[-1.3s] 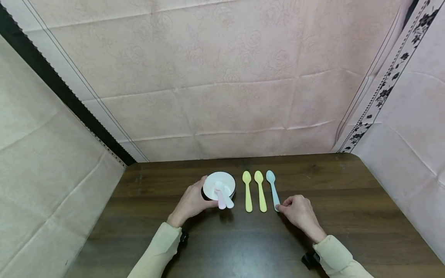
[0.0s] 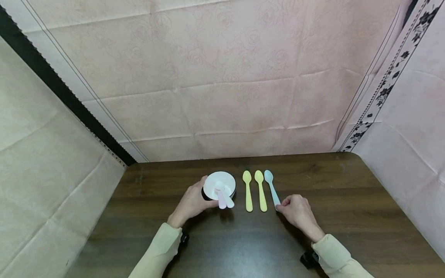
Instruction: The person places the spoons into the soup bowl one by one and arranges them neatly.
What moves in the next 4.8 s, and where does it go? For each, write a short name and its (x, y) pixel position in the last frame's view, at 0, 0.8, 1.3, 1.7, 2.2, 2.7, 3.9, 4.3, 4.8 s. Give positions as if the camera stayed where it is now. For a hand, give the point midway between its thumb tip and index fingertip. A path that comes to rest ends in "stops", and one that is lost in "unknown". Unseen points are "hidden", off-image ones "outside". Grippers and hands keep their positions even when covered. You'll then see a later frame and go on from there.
light blue plastic spoon: (273, 189) (272, 190) (269, 190) (269, 189) (270, 190) (270, 188) (261, 190) (259, 191) (258, 192)

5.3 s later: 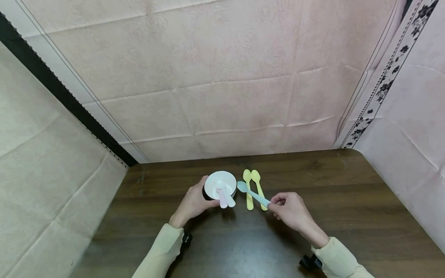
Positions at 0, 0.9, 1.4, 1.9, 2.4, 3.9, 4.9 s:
light blue plastic spoon: (254, 195) (250, 187) (244, 188) (239, 188) (235, 189) (229, 191) (229, 191)
right hand: (267, 206) (264, 199) (257, 199) (251, 198) (246, 198) (249, 196) (260, 203)

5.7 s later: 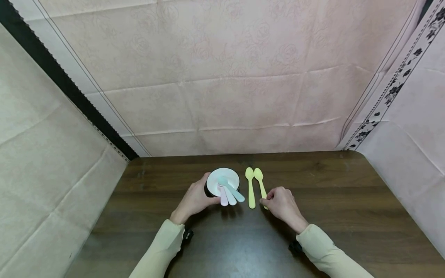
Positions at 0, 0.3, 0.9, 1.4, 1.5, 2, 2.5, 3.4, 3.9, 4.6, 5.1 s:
yellow plastic spoon: (262, 188) (261, 188) (261, 188) (261, 187) (261, 187) (262, 186) (264, 186) (261, 182) (252, 182) (243, 186) (239, 188)
right hand: (262, 202) (262, 205) (263, 206) (263, 206) (264, 206) (264, 205) (265, 205) (264, 201) (257, 201) (251, 202) (247, 199)

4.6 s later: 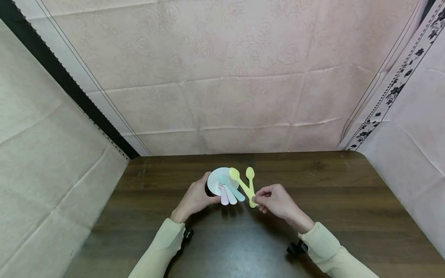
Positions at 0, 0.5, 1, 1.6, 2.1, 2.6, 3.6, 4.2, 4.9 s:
yellow plastic spoon: (243, 185) (239, 188) (236, 186) stops
right hand: (251, 201) (247, 199) (245, 197) (243, 196) (242, 194) (246, 189) (254, 195) (256, 202) (255, 204)

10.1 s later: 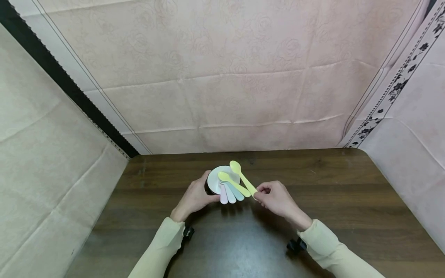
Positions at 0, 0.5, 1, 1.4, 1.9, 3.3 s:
yellow plastic spoon: (245, 181) (242, 180) (241, 180) (240, 180) (237, 180) (236, 181)
right hand: (253, 196) (252, 194) (252, 192) (250, 192) (249, 190) (250, 187)

